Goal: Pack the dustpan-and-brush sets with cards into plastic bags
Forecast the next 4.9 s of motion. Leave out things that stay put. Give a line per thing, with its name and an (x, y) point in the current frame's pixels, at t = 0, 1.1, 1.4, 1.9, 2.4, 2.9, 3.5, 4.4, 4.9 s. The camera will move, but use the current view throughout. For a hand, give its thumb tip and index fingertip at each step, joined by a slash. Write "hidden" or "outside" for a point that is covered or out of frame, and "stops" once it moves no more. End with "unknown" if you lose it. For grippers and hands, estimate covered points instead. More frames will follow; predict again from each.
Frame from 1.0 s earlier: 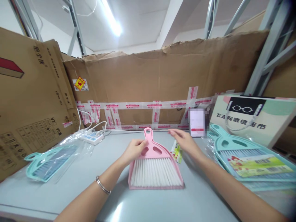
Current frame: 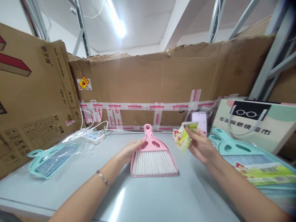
pink dustpan: (153, 157) (153, 143) (151, 139) (160, 145) (159, 147) (152, 158) (159, 152) (160, 148) (161, 145)
pink brush with white bristles: (152, 153) (151, 139) (149, 134) (157, 139) (156, 141) (148, 153) (156, 145) (157, 140) (158, 138)
green and yellow product card: (185, 135) (158, 148) (157, 142) (166, 147) (166, 149) (160, 154) (166, 151) (165, 152) (167, 149)
clear plastic bag: (75, 147) (75, 147) (75, 147) (75, 147) (70, 142) (128, 126) (149, 133) (154, 134) (159, 135)
left hand: (146, 139)/(149, 145) (152, 144)/(146, 132) (150, 139)/(144, 128) (140, 133)/(136, 124) (81, 145)/(79, 144) (125, 128)/(125, 131) (155, 146)/(155, 148) (161, 149)/(161, 143) (162, 147)/(158, 142)
right hand: (183, 128)/(186, 127) (165, 141)/(172, 143) (166, 141)/(172, 138) (162, 144)/(164, 141) (162, 146)/(163, 143) (157, 153)/(156, 150) (160, 150)/(160, 146) (161, 151)/(163, 147) (164, 146)/(166, 142)

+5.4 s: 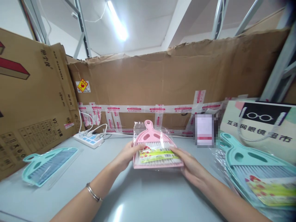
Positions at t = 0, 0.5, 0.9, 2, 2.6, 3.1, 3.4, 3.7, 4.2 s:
pink dustpan: (156, 152) (158, 143) (160, 144) (151, 148) (151, 156) (156, 153) (159, 149) (162, 147) (148, 152)
pink brush with white bristles: (154, 144) (159, 137) (160, 137) (151, 142) (150, 148) (153, 148) (157, 143) (160, 142) (148, 146)
green and yellow product card: (156, 155) (159, 145) (160, 144) (151, 153) (149, 160) (164, 157) (173, 151) (176, 150) (179, 149)
clear plastic bag: (154, 146) (158, 146) (159, 151) (150, 151) (150, 165) (156, 156) (129, 126) (78, 127) (78, 144)
left hand: (147, 145)/(147, 145) (146, 146)/(144, 149) (137, 148)/(138, 130) (141, 159)/(146, 148) (142, 144)/(144, 145) (148, 144)/(147, 144) (116, 128)/(121, 128) (78, 134)/(55, 133) (137, 141)/(139, 132)
right hand: (169, 149)/(170, 147) (168, 148)/(169, 143) (168, 149)/(170, 144) (167, 153)/(165, 152) (166, 154)/(165, 152) (164, 153)/(166, 150) (171, 149)/(174, 148) (173, 150)/(175, 145) (172, 145)/(175, 142)

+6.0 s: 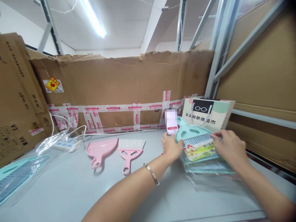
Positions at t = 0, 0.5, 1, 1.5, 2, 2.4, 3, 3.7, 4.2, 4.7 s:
teal dustpan: (197, 142) (144, 125) (136, 133) (135, 135) (122, 141) (92, 144) (106, 145) (98, 147) stops
teal brush with blue bristles: (194, 138) (141, 122) (132, 131) (132, 131) (123, 135) (125, 137) (128, 149) stops
green and yellow product card: (201, 150) (148, 127) (144, 133) (146, 134) (156, 139) stops
clear plastic bag: (199, 150) (146, 130) (114, 125) (54, 153) stops
teal dustpan: (208, 165) (208, 165) (208, 165) (208, 165) (208, 165) (208, 165) (201, 156) (155, 136) (137, 133) (163, 136)
teal brush with blue bristles: hidden (195, 149) (195, 149) (195, 149) (195, 149) (195, 149) (198, 151) (155, 131) (134, 129) (159, 133)
green and yellow product card: hidden (203, 158) (203, 158) (203, 158) (203, 158) (203, 158) (203, 158) (158, 142) (140, 137) (167, 139)
clear plastic bag: hidden (201, 162) (201, 162) (201, 162) (201, 162) (201, 162) (204, 166) (158, 147) (138, 141) (112, 144)
right hand: (212, 135)/(212, 137) (160, 120)/(162, 119) (147, 137)/(152, 138) (147, 138)/(149, 139) (132, 139)/(130, 131) (137, 142)/(132, 143) (206, 145)/(212, 147) (167, 120)/(169, 123) (148, 137)/(151, 139) (173, 135)/(174, 133)

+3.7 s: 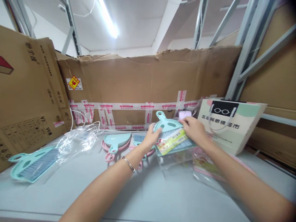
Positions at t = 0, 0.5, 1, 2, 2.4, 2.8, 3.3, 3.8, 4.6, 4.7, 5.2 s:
teal dustpan: (172, 135) (153, 131) (179, 136) (140, 125) (119, 137) (119, 137) (120, 137) (114, 136) stops
teal brush with blue bristles: (170, 130) (149, 127) (174, 133) (145, 124) (140, 141) (143, 147) stops
green and yellow product card: (172, 141) (154, 136) (182, 140) (165, 160) stops
clear plastic bag: (173, 147) (153, 138) (127, 140) (79, 142) stops
pink dustpan: (217, 165) (217, 165) (217, 165) (217, 165) (217, 165) (217, 165) (216, 164) (197, 141) (153, 128) (148, 127) (156, 132)
pink brush with white bristles: hidden (214, 156) (214, 156) (214, 156) (214, 156) (214, 156) (210, 158) (195, 135) (149, 125) (144, 123) (153, 129)
green and yellow product card: (213, 168) (213, 168) (213, 168) (213, 168) (213, 168) (213, 168) (217, 170) (195, 148) (160, 139) (178, 147) (179, 151)
clear plastic bag: (217, 175) (217, 175) (217, 175) (217, 175) (217, 175) (217, 175) (221, 176) (200, 149) (154, 132) (151, 135) (144, 121)
right hand: (182, 120)/(183, 124) (161, 136)/(165, 138) (189, 136)/(189, 134) (146, 129)/(143, 123) (150, 142)/(143, 143) (209, 145)/(210, 145) (216, 151)/(225, 156) (201, 128)/(204, 132) (165, 135)/(170, 135) (170, 134)/(174, 133) (163, 134)/(163, 135)

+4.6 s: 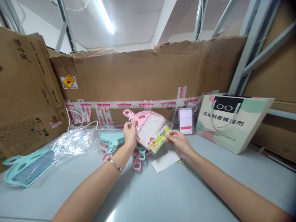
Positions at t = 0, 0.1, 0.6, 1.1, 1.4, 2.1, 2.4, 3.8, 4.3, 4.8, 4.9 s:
pink dustpan: (150, 128) (146, 126) (154, 133) (151, 135) (136, 140) (105, 135) (120, 151) (128, 153) (136, 155) stops
pink brush with white bristles: (146, 125) (142, 123) (149, 131) (146, 132) (139, 136) (152, 135) (159, 131) (144, 149) (137, 150) stops
green and yellow product card: (159, 139) (178, 148) (179, 152) (180, 157) (180, 160) stops
clear plastic bag: (152, 133) (149, 135) (141, 121) (85, 136) stops
left hand: (134, 121)/(134, 125) (132, 120)/(132, 125) (122, 116)/(126, 120) (124, 131)/(119, 115) (131, 130)/(128, 118) (87, 115)/(92, 113) (113, 120)/(119, 116) (137, 126)/(140, 121) (141, 132)/(142, 121) (143, 134)/(142, 123) (142, 134)/(142, 124)
right hand: (165, 134)/(170, 134) (170, 132)/(174, 132) (163, 133)/(163, 134) (161, 132)/(159, 131) (155, 130)/(157, 122) (164, 130)/(163, 128) (170, 126)/(170, 126) (155, 134)/(154, 137) (147, 135)/(147, 139) (146, 136)/(148, 135) (146, 137)/(144, 140)

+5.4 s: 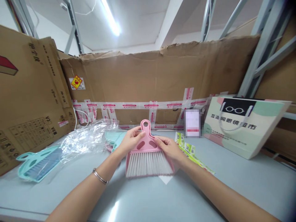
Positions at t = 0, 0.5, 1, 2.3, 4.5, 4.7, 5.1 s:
green and yellow product card: (166, 178) (166, 178) (166, 178) (166, 178) (169, 203) (164, 186) (150, 142)
pink dustpan: (148, 156) (147, 156) (148, 157) (147, 156) (146, 136) (145, 136) (141, 136)
pink brush with white bristles: (148, 152) (147, 153) (148, 153) (146, 152) (144, 131) (143, 131) (139, 132)
left hand: (147, 132)/(149, 129) (148, 133)/(149, 131) (147, 133)/(149, 130) (146, 132)/(148, 132) (137, 130)/(137, 129) (137, 130)/(137, 130) (134, 128)/(140, 131)
right hand: (153, 138)/(147, 138) (153, 141)/(149, 136) (150, 137)/(147, 138) (143, 131)/(147, 139) outside/(159, 202) unknown

